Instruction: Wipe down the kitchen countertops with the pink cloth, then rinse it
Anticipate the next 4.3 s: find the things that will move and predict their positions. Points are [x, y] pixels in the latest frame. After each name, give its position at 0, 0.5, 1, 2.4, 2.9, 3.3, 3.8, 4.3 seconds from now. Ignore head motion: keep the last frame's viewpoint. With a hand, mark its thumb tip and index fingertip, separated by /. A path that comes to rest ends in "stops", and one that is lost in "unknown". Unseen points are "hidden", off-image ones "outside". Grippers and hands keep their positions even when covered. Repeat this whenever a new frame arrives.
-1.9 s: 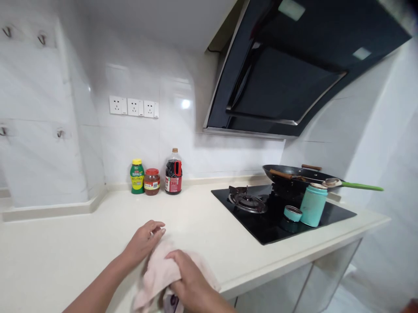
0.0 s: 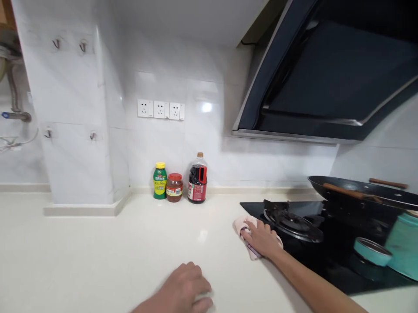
pink cloth: [252, 235] [201, 214] [202, 224] outside outside outside outside [232, 283]
left hand: [210, 303]/[210, 299] [194, 259]/[198, 252] [186, 245]/[189, 241] [187, 244]/[188, 250] [188, 246]/[188, 253] [193, 251]/[193, 257] [192, 251]/[191, 257] [188, 245]/[187, 252]
right hand: [245, 232]/[247, 223] [189, 216]/[192, 209] [203, 231]/[199, 218] outside/[228, 298] outside outside/[310, 312] outside [260, 261]/[245, 254]

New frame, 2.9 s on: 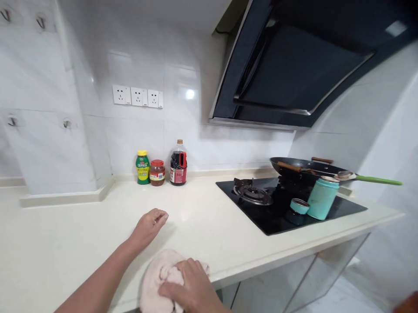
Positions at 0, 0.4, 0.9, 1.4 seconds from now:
pink cloth: [166, 280] [259, 254] [185, 274] [198, 234]
right hand: outside/[162, 289] [255, 261]/[248, 245] [170, 301]/[172, 275] [216, 216]/[209, 215]

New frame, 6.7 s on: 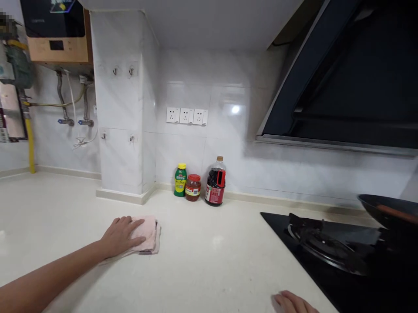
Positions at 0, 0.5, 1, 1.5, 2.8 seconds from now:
pink cloth: [144, 235] [196, 225] [260, 307] outside outside
left hand: [144, 237]/[144, 221] [209, 227]/[202, 214] outside/[289, 297] outside unknown

